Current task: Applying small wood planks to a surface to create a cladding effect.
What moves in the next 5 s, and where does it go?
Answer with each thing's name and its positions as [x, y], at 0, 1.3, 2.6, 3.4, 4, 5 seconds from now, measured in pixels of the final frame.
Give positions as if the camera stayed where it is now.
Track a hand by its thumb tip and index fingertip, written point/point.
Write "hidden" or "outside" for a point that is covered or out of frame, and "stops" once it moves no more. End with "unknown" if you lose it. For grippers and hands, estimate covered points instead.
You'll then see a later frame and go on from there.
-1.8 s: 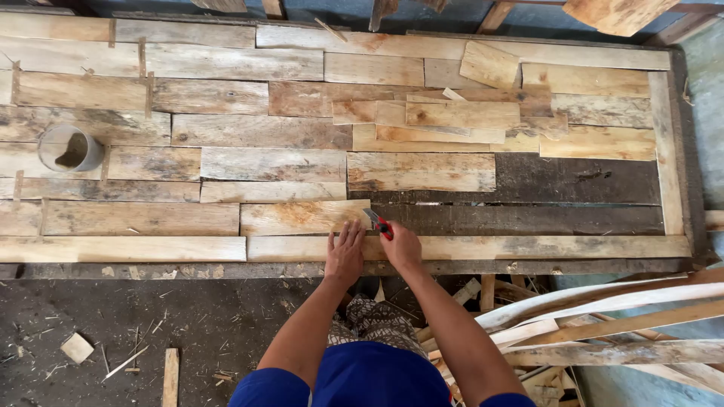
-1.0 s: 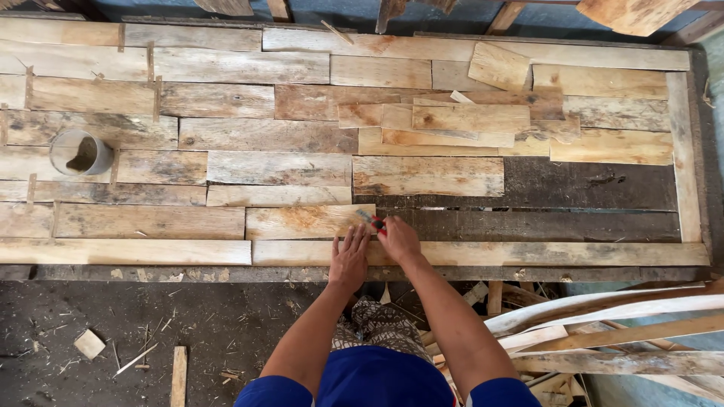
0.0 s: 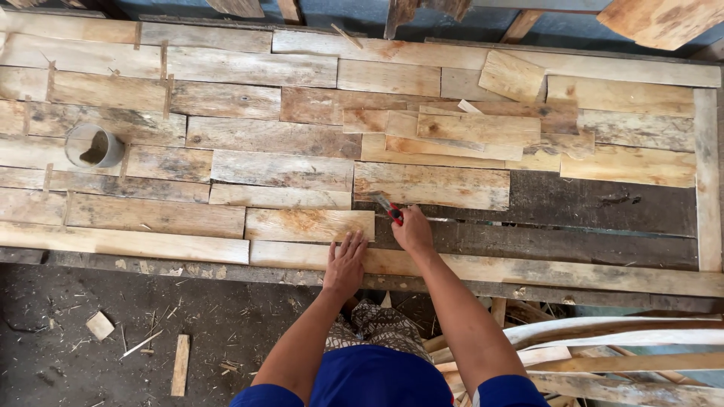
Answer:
red utility knife: [391, 210] [374, 214] [379, 217] [381, 220] [390, 212] [407, 219]
left hand: [359, 264]/[364, 238] [312, 239]/[307, 215] [314, 242]/[308, 214] [316, 244]/[308, 214] [322, 236]/[318, 209] [350, 228]/[352, 206]
right hand: [394, 221]/[400, 216] [369, 226]/[376, 213] [368, 228]/[377, 229] [371, 230]/[380, 234] [375, 219]/[390, 216] [396, 223]/[409, 222]

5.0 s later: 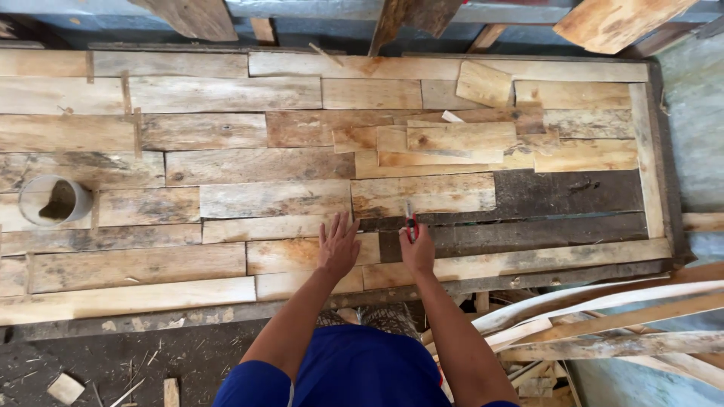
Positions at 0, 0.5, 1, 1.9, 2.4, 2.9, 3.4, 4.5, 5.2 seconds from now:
red utility knife: [411, 224] [476, 199] [473, 199] [470, 207] [457, 212] [457, 214] [454, 218] [503, 160] [505, 159]
left hand: [358, 241]/[357, 219] [373, 236]/[362, 216] [379, 237]/[366, 217] [377, 239]/[365, 218] [374, 243]/[364, 220] [374, 245]/[364, 221] [375, 235]/[361, 219] [391, 168]/[374, 156] [377, 164]/[363, 160]
right hand: [401, 229]/[412, 226] [467, 204]/[478, 204] [465, 205]/[484, 196] [461, 214]/[475, 206] [448, 218]/[462, 209] [449, 222]/[464, 210] [449, 228]/[459, 215] [492, 153]/[492, 154] [493, 157]/[492, 155]

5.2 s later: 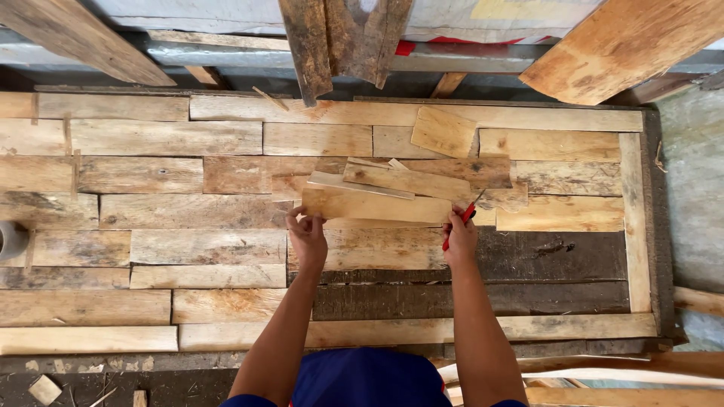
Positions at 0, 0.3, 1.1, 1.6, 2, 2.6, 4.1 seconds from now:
red utility knife: [466, 215] [466, 236] [463, 255] [471, 236] [402, 261] [387, 274] [398, 288]
long pale wood plank with an orange end: [378, 206] [379, 230] [382, 263] [395, 276] [361, 256] [351, 260] [381, 294]
left hand: [317, 214]/[306, 207] [311, 232]/[306, 223] [322, 265]/[317, 257] [375, 283]/[373, 276] [367, 275]/[364, 276] [352, 287]/[350, 284] [310, 301]/[310, 285]
right hand: [453, 212]/[453, 208] [451, 231]/[451, 226] [451, 247]/[450, 244] [457, 231]/[454, 224] [387, 271]/[395, 259] [381, 291]/[387, 261] [404, 308]/[399, 279]

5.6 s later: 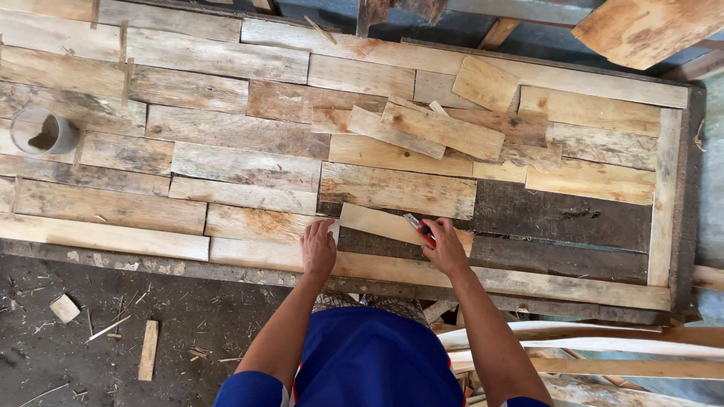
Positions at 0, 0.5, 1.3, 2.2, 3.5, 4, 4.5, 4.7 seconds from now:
red utility knife: [422, 228] [413, 218] [415, 220] [400, 214] [401, 222] stops
long pale wood plank with an orange end: [405, 230] [397, 218] [399, 220] [385, 214] [385, 221] stops
left hand: [330, 234]/[332, 220] [331, 237]/[332, 221] [333, 237]/[330, 217] [333, 242]/[332, 220] [335, 245]/[334, 225] stops
right hand: [422, 248]/[425, 221] [415, 236]/[416, 208] [417, 238]/[419, 211] [403, 230]/[403, 202] [403, 238]/[402, 210] stops

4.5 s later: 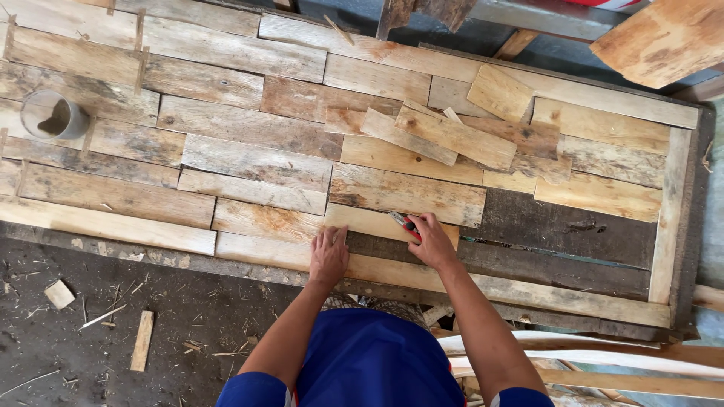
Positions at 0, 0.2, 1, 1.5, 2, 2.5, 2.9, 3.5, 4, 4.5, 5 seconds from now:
red utility knife: [407, 226] [407, 225] [407, 223] [407, 223] [408, 223] [407, 223] [406, 223] [347, 217] stops
right hand: [409, 246]/[410, 216] [409, 245]/[411, 216] [409, 241]/[411, 212] [409, 241]/[410, 212] [409, 241]/[410, 212] [409, 242]/[410, 212] [402, 236]/[410, 216] [361, 224]/[348, 211] stops

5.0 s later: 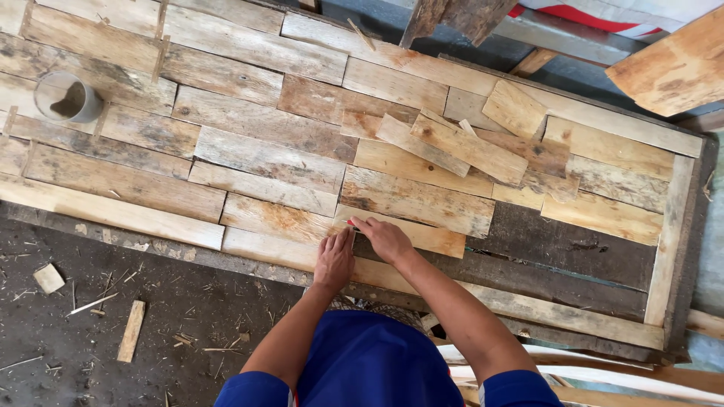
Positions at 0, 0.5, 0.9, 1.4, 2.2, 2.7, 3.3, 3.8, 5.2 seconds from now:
red utility knife: [353, 224] [351, 224] [351, 223] [348, 222] [350, 222] [357, 222] [362, 224] [368, 224] [350, 222]
right hand: [370, 231]/[353, 217] [370, 231]/[352, 216] [370, 232]/[351, 216] [366, 229]/[349, 214] [369, 231]/[353, 215] [375, 233]/[358, 216] [382, 235]/[365, 217] [388, 235]/[371, 218] [369, 228]/[351, 213]

